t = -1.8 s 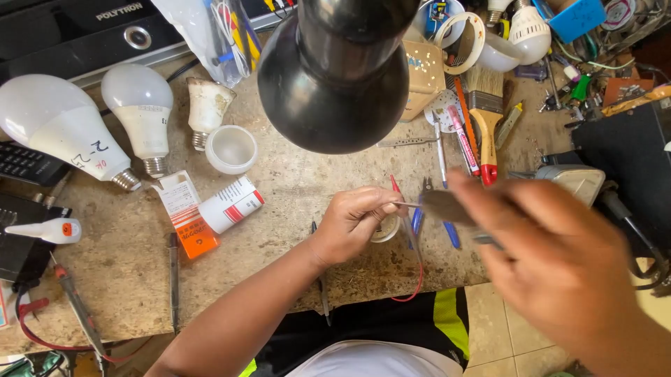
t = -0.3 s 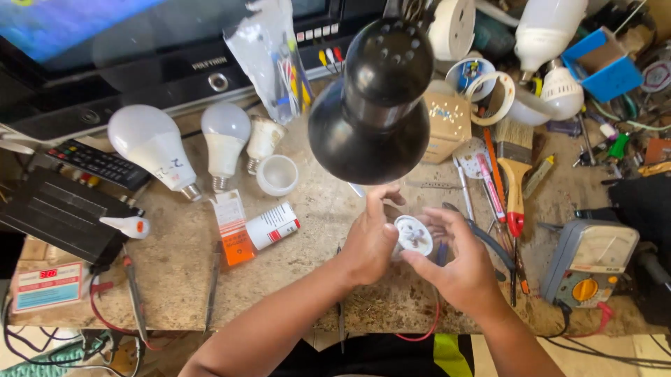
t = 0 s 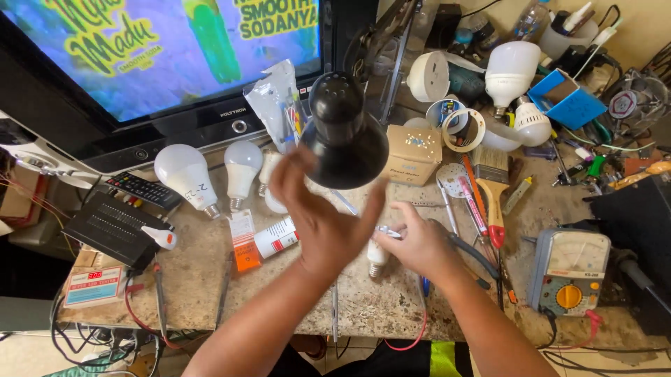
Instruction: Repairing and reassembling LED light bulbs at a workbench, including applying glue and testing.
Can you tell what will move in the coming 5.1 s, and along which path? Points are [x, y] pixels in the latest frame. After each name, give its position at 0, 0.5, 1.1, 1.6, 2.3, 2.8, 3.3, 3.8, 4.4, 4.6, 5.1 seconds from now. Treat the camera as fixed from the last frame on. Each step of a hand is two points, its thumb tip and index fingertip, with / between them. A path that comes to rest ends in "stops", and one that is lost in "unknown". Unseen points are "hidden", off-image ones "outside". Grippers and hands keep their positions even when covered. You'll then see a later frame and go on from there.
black desk lamp: [342, 138] [326, 140] [335, 144] [348, 146] [343, 144] [348, 142] [342, 135] [310, 126] [293, 121] [297, 123] [321, 131]
open LED bulb with exposed circuit board: [379, 251] [383, 258] [383, 258] [383, 258] [383, 258] [383, 258] [383, 258] [389, 259] [373, 168] [340, 152] [366, 156]
small white LED bulb with dome: hidden [371, 162] hidden hidden hidden [370, 185] [390, 212] [363, 233] stops
left hand: [381, 180]/[308, 157] [339, 101]/[326, 105] [338, 110]/[319, 112] [323, 125]/[317, 113] [320, 124]/[317, 117] [320, 122]/[317, 109] [305, 108]/[315, 95] [266, 94]/[282, 72] [283, 84]/[314, 87] [282, 89]/[300, 70] [302, 101]/[321, 107]
right hand: [374, 236]/[391, 209] [394, 160]/[351, 168] [368, 153]/[331, 166] [339, 185]/[349, 141] [352, 169]/[343, 138] [350, 197]/[355, 148] [412, 218]/[408, 191] [419, 246]/[376, 240] [355, 191]/[392, 160] [318, 175]/[363, 133] [334, 170]/[375, 129]

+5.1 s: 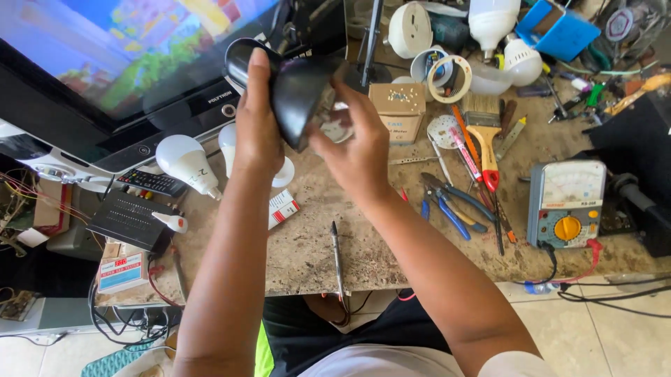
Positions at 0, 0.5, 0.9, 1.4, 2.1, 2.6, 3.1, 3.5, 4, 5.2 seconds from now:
open LED bulb with exposed circuit board: [329, 103] [340, 130] hidden hidden hidden hidden hidden hidden hidden hidden
left hand: [258, 56]/[287, 67] [272, 61]/[278, 75] [263, 60]/[272, 75] [266, 60]/[274, 77] [265, 60]/[274, 74] [267, 58]/[275, 71] [264, 62]/[272, 75] [263, 65]/[273, 79] [259, 67]/[274, 82] [257, 69]/[277, 88]
right hand: [307, 125]/[336, 77] [313, 133]/[333, 110] [316, 127]/[331, 99] [337, 114]/[325, 112] [331, 107]/[324, 99] [336, 110]/[318, 121] [324, 108]/[311, 111] [317, 121]/[320, 106] [333, 113]/[317, 111] [331, 140]/[337, 132]

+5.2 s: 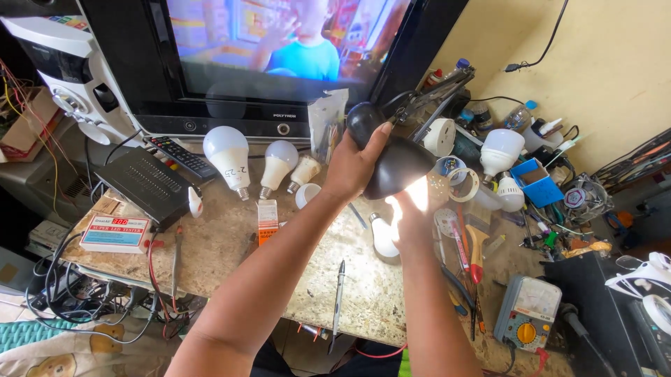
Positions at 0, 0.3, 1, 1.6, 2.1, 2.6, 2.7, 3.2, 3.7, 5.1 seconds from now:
black desk lamp: [392, 157] [392, 159] [393, 153] [384, 155] [385, 156] [392, 155] [393, 155] [392, 153] [393, 154] [371, 147]
left hand: [390, 123]/[372, 137] [390, 122]/[373, 135] [392, 123]/[384, 129] [393, 125]/[381, 125] [390, 123]/[380, 127] [398, 121]/[378, 134] [398, 121]/[378, 134] [397, 123]/[375, 133] [392, 126]/[382, 128] [385, 126]/[365, 120]
right hand: [395, 193]/[398, 189] [396, 172]/[396, 167] [428, 220]/[407, 215] [430, 235]/[399, 257] [424, 201]/[393, 197] [419, 163]/[387, 158] [422, 165]/[389, 160] [417, 167]/[391, 165] [420, 169]/[392, 158] [387, 181]/[398, 177]

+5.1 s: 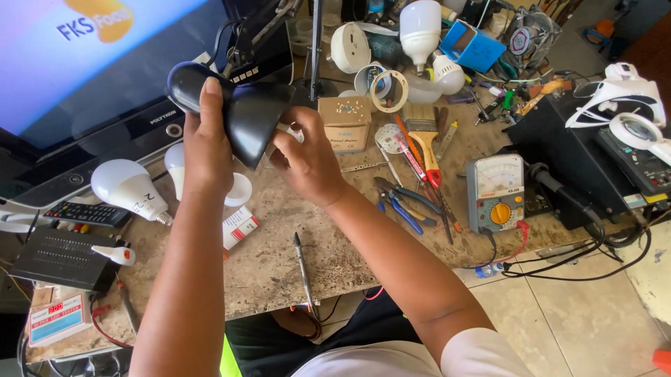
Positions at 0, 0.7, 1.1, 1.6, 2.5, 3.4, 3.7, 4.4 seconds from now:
black desk lamp: [243, 113] [261, 112] [256, 114] stops
open LED bulb with exposed circuit board: [290, 134] [326, 220] [314, 239] [303, 172] [308, 180] [307, 184] [302, 179] [294, 180]
left hand: [214, 91]/[210, 88] [248, 84]/[220, 69] [324, 264]/[299, 225] [324, 178]/[317, 167] [327, 189]/[326, 175] [328, 191]/[321, 170] [325, 178]/[310, 161] [318, 179]/[298, 166]
right hand: [273, 143]/[272, 137] [325, 243]/[331, 192] [312, 266]/[320, 211] [299, 176]/[298, 160] [300, 172]/[300, 165] [357, 165]/[353, 158] [363, 175]/[359, 157] [317, 208]/[318, 176]

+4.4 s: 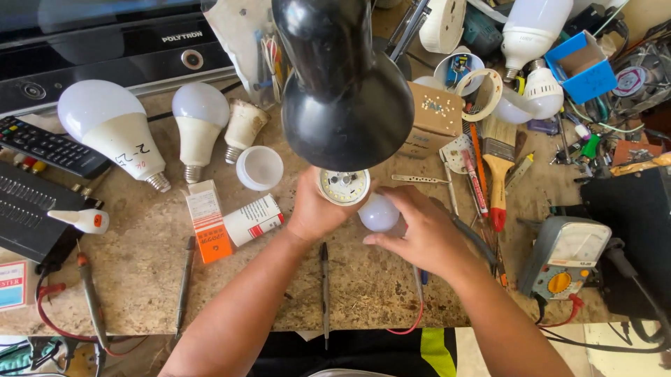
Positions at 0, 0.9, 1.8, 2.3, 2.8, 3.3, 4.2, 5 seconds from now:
black desk lamp: [344, 96] [348, 93] [353, 93] [355, 98] [352, 101] [355, 113] [368, 118] [351, 106]
open LED bulb with exposed circuit board: [344, 183] [261, 62] [255, 69] [257, 65] [250, 68] [244, 85] [262, 75] [289, 216]
small white LED bulb with dome: [379, 210] [370, 168] hidden hidden hidden hidden hidden hidden
left hand: [375, 192]/[354, 167] [363, 52]/[270, 30] [323, 68]/[250, 38] [304, 83]/[258, 56] [282, 99]/[262, 55] [265, 134]/[259, 59] [286, 130]/[268, 61] [344, 189]/[279, 178]
right hand: [366, 230]/[375, 188] [331, 160]/[358, 87] [326, 148]/[314, 101] [322, 151]/[309, 120] [312, 142]/[296, 109] [291, 124]/[271, 87] [250, 92]/[217, 26] [449, 172]/[435, 174]

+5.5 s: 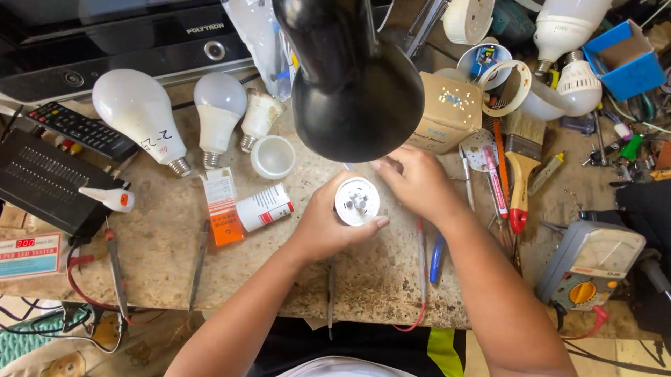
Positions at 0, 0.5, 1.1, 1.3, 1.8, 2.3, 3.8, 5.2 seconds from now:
open LED bulb with exposed circuit board: [356, 201] [394, 204] [380, 192] [360, 183] [350, 184] [362, 185] [397, 226] [397, 227]
left hand: [383, 224]/[369, 191] [412, 241]/[413, 197] [405, 222]/[393, 174] [391, 193]/[373, 158] [381, 194]/[367, 167] [392, 210]/[375, 173] [414, 257]/[410, 209] [408, 257]/[412, 212]
right hand: [378, 162]/[374, 159] [449, 191]/[440, 189] [449, 247]/[448, 246] [463, 227]/[460, 224] [515, 183]/[512, 179] [519, 177]/[515, 170] [425, 236]/[422, 231] [422, 229]/[414, 225]

